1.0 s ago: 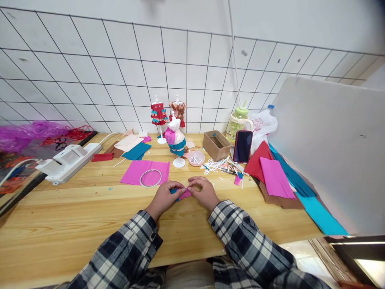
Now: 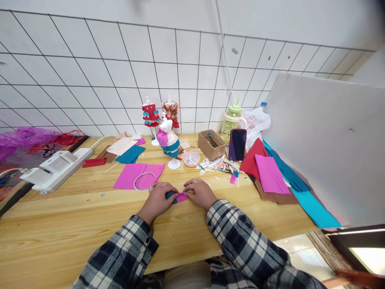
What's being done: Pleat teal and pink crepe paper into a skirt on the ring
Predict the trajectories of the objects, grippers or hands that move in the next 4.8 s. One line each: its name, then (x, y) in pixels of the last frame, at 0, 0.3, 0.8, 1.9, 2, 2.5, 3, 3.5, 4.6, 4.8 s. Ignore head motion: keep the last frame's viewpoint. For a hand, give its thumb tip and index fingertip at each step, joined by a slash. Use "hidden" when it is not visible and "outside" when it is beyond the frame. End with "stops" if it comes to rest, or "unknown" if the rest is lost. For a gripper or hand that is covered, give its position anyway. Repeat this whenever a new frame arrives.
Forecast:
left hand: (178, 194)/(179, 194) (178, 193)/(178, 194) (179, 198)/(181, 200) (172, 190)/(174, 188) (175, 192)/(176, 186) (172, 189)/(175, 183) (183, 200)/(182, 185) (181, 197)/(181, 196) (179, 191)/(178, 193) (178, 190)/(177, 188)
right hand: (185, 194)/(183, 192) (187, 194)/(184, 190) (191, 192)/(185, 196) (191, 191)/(187, 185) (190, 192)/(186, 186) (190, 193)/(188, 190) (187, 195)/(182, 186) (188, 196)/(187, 194) (190, 191)/(189, 191) (190, 191)/(189, 188)

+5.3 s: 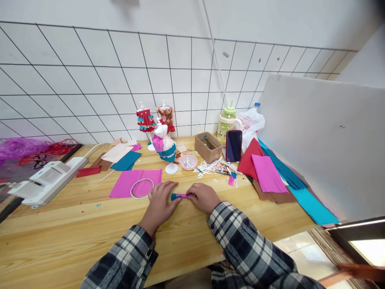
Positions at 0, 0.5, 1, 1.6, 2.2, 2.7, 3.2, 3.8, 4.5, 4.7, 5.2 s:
white tape ring: (142, 188) (142, 188) (142, 188) (142, 188) (142, 188) (142, 188) (143, 187) (158, 183) (172, 189) (172, 191) (171, 192)
left hand: (180, 197)/(178, 186) (181, 197)/(182, 198) (179, 197)/(179, 197) (179, 196)/(177, 192) (179, 199)/(177, 198) (178, 198)/(178, 197) (143, 195)/(142, 195) (159, 192)/(159, 190) (179, 200)/(181, 197) (179, 200)/(180, 198) (178, 204)/(181, 206)
right hand: (189, 197)/(187, 196) (189, 198)/(186, 195) (188, 196)/(185, 191) (188, 194)/(186, 191) (187, 198)/(184, 193) (187, 198)/(185, 198) (188, 199)/(185, 197) (186, 191)/(184, 184) (183, 196)/(183, 194) (183, 196)/(183, 188) (180, 201)/(179, 204)

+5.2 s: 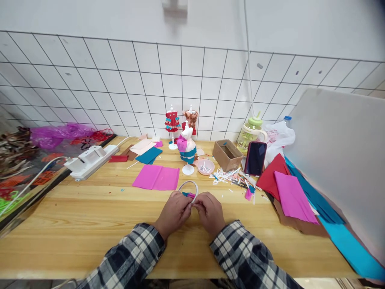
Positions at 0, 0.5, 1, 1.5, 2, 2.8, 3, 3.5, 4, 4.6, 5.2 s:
pleated pink and teal crepe paper: (188, 195) (188, 195) (188, 195) (188, 195) (188, 195) (188, 195) (188, 195) (188, 195) (188, 195) (188, 195) (196, 196)
white tape ring: (188, 192) (162, 178) (164, 180) stops
small strip of white tape: hidden hidden hidden (198, 188) (195, 190) (192, 190) (192, 190) (190, 190) (194, 194) hidden hidden
left hand: (193, 205)/(194, 208) (164, 182)/(164, 178) (195, 203)/(197, 200) (193, 192)/(201, 190) (186, 194)/(198, 191) (192, 197)/(195, 198) (190, 196)/(193, 198) (184, 197)/(192, 193) (193, 197)/(196, 199) (192, 200)/(196, 202) (192, 199)/(197, 198)
right hand: (195, 203)/(193, 206) (208, 191)/(206, 192) (197, 199)/(196, 201) (206, 191)/(204, 188) (200, 197)/(196, 192) (197, 197)/(193, 198) (195, 201)/(188, 198) (199, 197)/(195, 193) (196, 198)/(194, 195) (199, 199)/(198, 199) (211, 189)/(207, 186)

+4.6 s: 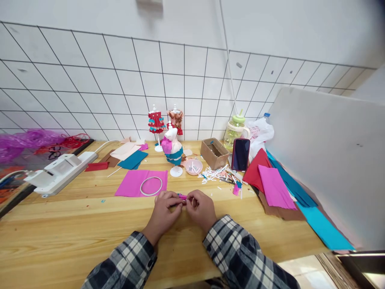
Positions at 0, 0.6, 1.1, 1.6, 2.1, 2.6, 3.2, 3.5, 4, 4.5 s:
pleated pink and teal crepe paper: (182, 198) (184, 199) (182, 197) (184, 199) (190, 200) (188, 201) (191, 202) stops
left hand: (181, 203)/(185, 204) (180, 201)/(186, 200) (182, 202)/(186, 201) (184, 201)/(186, 190) (186, 203)/(187, 204) stops
right hand: (188, 201)/(187, 201) (199, 189)/(195, 186) (185, 201)/(186, 201) (196, 190)/(195, 191) (194, 195)/(192, 195) (191, 201)/(187, 202) (191, 201)/(187, 201) (191, 201)/(189, 201) (191, 200)/(190, 198) (193, 200)/(191, 198)

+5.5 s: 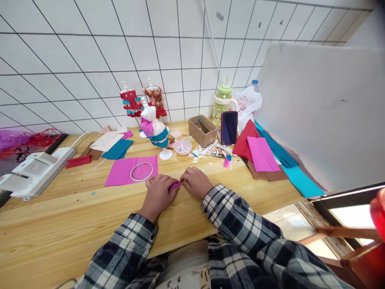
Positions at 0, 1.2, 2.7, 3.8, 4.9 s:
pleated pink and teal crepe paper: (175, 185) (173, 186) (176, 184) (173, 183) (175, 175)
left hand: (178, 186)/(178, 184) (178, 185)/(176, 185) (174, 182)/(174, 182) (173, 183)/(173, 185) (174, 167)/(176, 167)
right hand: (182, 184)/(181, 183) (180, 184)/(180, 184) (182, 183)/(182, 178) (181, 178)/(179, 179) (181, 170)/(173, 161)

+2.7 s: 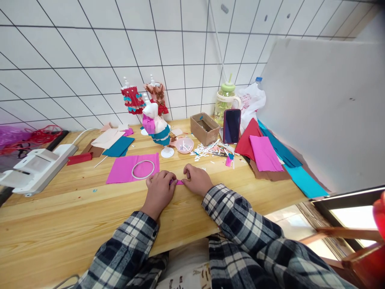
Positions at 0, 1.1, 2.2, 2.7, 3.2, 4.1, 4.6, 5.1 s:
pleated pink and teal crepe paper: (178, 182) (174, 181) (177, 172) (178, 177) (177, 175) (175, 174) stops
left hand: (176, 180)/(176, 180) (175, 180)/(175, 183) (176, 165)/(178, 165) (176, 169)/(180, 164) (174, 169)/(174, 167) (172, 167)/(173, 161) (168, 165)/(168, 164) (169, 165)/(170, 163)
right hand: (184, 181)/(184, 176) (183, 176)/(181, 177) (183, 168)/(175, 159) (183, 171)/(175, 164) (184, 171)/(176, 162) (184, 169)/(175, 164) (184, 166)/(177, 165) (178, 170)/(175, 167)

